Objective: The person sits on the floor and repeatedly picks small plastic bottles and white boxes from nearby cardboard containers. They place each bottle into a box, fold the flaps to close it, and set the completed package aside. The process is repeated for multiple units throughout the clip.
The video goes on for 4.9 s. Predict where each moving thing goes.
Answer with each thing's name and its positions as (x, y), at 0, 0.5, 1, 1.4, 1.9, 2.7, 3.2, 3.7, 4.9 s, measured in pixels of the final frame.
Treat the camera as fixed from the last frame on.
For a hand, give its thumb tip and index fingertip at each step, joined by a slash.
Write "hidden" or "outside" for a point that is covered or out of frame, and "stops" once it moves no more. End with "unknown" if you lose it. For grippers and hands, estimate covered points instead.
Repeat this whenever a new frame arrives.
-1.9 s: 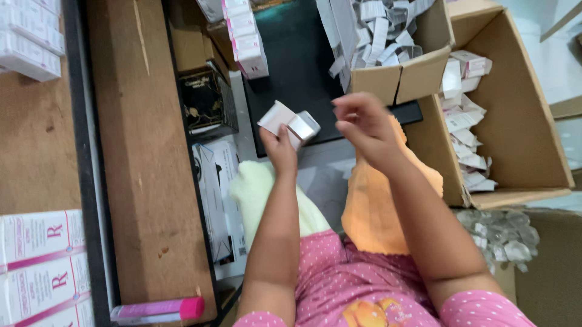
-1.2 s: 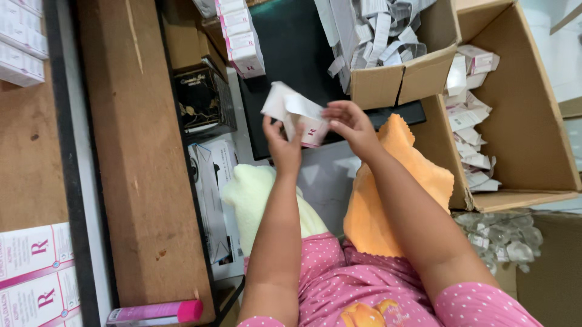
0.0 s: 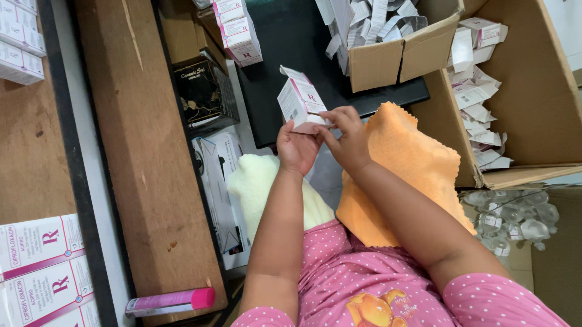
white and pink medicine carton: (303, 103) (301, 101) (301, 102) (299, 100) (295, 102) (304, 108) (306, 113) (307, 114) (302, 108)
left hand: (289, 118)/(309, 104) (282, 120)/(307, 105) (284, 122)/(308, 106) (301, 125)/(284, 100) (318, 125)/(267, 110) (323, 133)/(300, 108) (316, 138)/(305, 104) (315, 130)/(285, 115) (314, 121)/(282, 95)
right hand: (319, 128)/(322, 114) (320, 130)/(323, 122) (321, 130)/(319, 121) (327, 120)/(325, 112) (327, 111)/(323, 96) (307, 126)/(313, 93) (311, 122)/(314, 97) (324, 102)/(325, 84) (314, 116)/(326, 92)

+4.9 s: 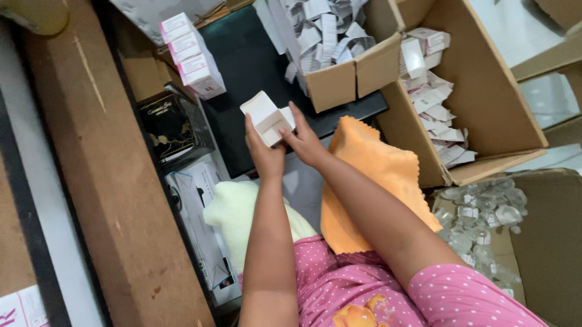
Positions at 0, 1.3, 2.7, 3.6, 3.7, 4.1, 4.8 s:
white and pink medicine carton: hidden hidden (506, 77) (318, 189) (312, 187) (292, 179) (318, 181)
left hand: (284, 135)/(247, 115) (340, 152)/(342, 148) (322, 154)/(323, 149) (316, 206)/(298, 151) (314, 193)/(283, 147) (286, 171)/(250, 145) (314, 199)/(303, 176)
right hand: (283, 131)/(292, 105) (459, 149)/(460, 151) (530, 88)/(544, 89) (335, 163)/(318, 152) (331, 163)/(317, 150) (310, 201)/(306, 153) (352, 151)/(315, 165)

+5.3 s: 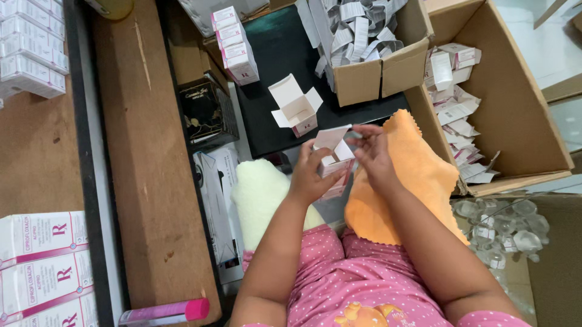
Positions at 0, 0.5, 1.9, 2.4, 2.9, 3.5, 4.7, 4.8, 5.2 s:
white and pink medicine carton: (298, 113) (298, 113) (298, 113) (302, 116) (291, 77) (281, 88) stops
white and pink medicine carton: (335, 165) (325, 166) (329, 186) (277, 159) (280, 148) (294, 126) (297, 121) stops
left hand: (342, 174)/(329, 153) (338, 174)/(306, 141) (315, 157)/(318, 153) (261, 156)/(272, 143) (257, 144)/(273, 136) (260, 141)/(263, 142) (375, 171)/(368, 147) (380, 172)/(371, 150) (371, 169)/(367, 150)
right hand: (354, 150)/(360, 125) (342, 160)/(337, 150) (329, 171)/(327, 152) (323, 146)/(314, 122) (302, 88)/(296, 78) (299, 145)/(300, 113) (446, 256)/(452, 257) (444, 266)/(453, 269) (445, 266)/(461, 279)

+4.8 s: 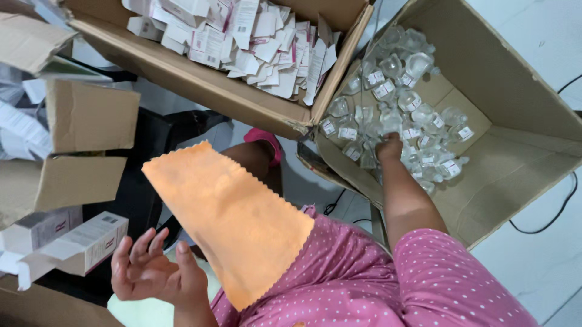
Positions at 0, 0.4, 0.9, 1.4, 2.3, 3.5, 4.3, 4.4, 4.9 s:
small clear plastic bottle: hidden hidden (393, 139) (408, 43) outside (120, 318) (130, 278) (123, 283) (124, 275)
folded paper leaflet: hidden hidden hidden hidden hidden (111, 240) (105, 291) (112, 294) (135, 265)
left hand: (181, 239)/(125, 264) (182, 225)/(137, 242) (174, 236)/(131, 252) (83, 319)/outside (114, 302)/outside (149, 315)/(93, 321) (147, 296)/(105, 292) (139, 305)/(99, 297) (147, 295)/(104, 302)
right hand: (374, 139)/(383, 131) (378, 130)/(399, 126) (399, 128)/(400, 136) (434, 29)/(423, 25) outside (102, 235)/(117, 232) (132, 265)/(115, 258) (134, 275)/(117, 260) (136, 255)/(137, 240)

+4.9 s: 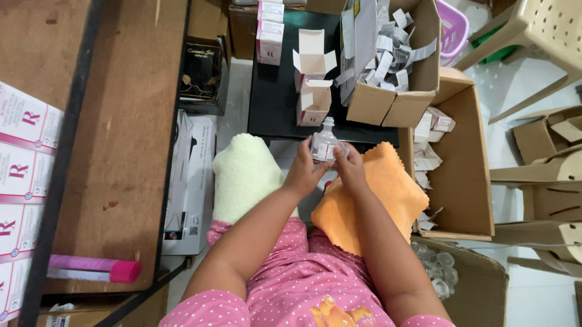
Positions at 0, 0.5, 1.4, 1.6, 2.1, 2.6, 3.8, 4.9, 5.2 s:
small clear plastic bottle: (325, 144) (331, 141) (347, 136) (345, 137) (335, 104) (323, 97) (315, 106) (320, 107) (321, 109)
folded paper leaflet: (339, 150) (329, 145) (344, 141) (341, 141) (330, 109) (320, 103) (308, 112) hidden hidden
left hand: (332, 163)/(313, 136) (324, 158)/(330, 138) (319, 136)/(322, 107) (324, 144)/(321, 107) (315, 138)/(302, 101) (321, 129)/(297, 99) (316, 122)/(298, 100) (313, 123)/(304, 98) (316, 123)/(306, 99)
right hand: (338, 148)/(332, 144) (333, 149)/(325, 148) (348, 147)/(344, 140) (346, 147)/(343, 140) (321, 115)/(343, 99) (315, 111)/(332, 97) (310, 124)/(325, 106) (312, 123)/(328, 101) (313, 124)/(328, 101)

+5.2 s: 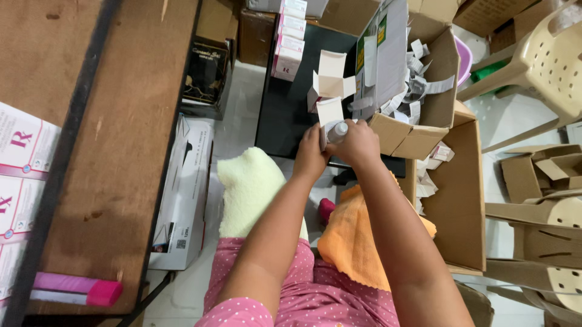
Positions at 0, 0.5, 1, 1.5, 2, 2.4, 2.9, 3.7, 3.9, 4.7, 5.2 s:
white and pink medicine carton: (331, 132) (335, 132) (339, 137) (337, 138) (337, 138) (338, 137) (339, 140) (339, 137) (336, 141) (337, 138) (339, 137)
small clear plastic bottle: (336, 133) (339, 137) (339, 140) (336, 146) (337, 146) (336, 149) (339, 147) hidden hidden hidden hidden
left hand: (330, 146)/(322, 122) (327, 148)/(323, 124) (331, 151)/(327, 125) (333, 154)/(327, 127) (333, 155)/(326, 127) (333, 157)/(327, 127) (333, 156)/(329, 126) (333, 156)/(332, 128) (331, 153)/(333, 128) (328, 150)/(330, 123) (327, 152)/(324, 135)
right hand: (328, 148)/(344, 126) (329, 149)/(347, 126) (352, 146)/(348, 138) (344, 141)/(347, 129) (347, 141)/(345, 136) (345, 145)/(339, 129) (349, 145)/(346, 142) (339, 145)/(340, 138) (337, 144)/(338, 135) (329, 148)/(332, 132) (359, 140)/(351, 130)

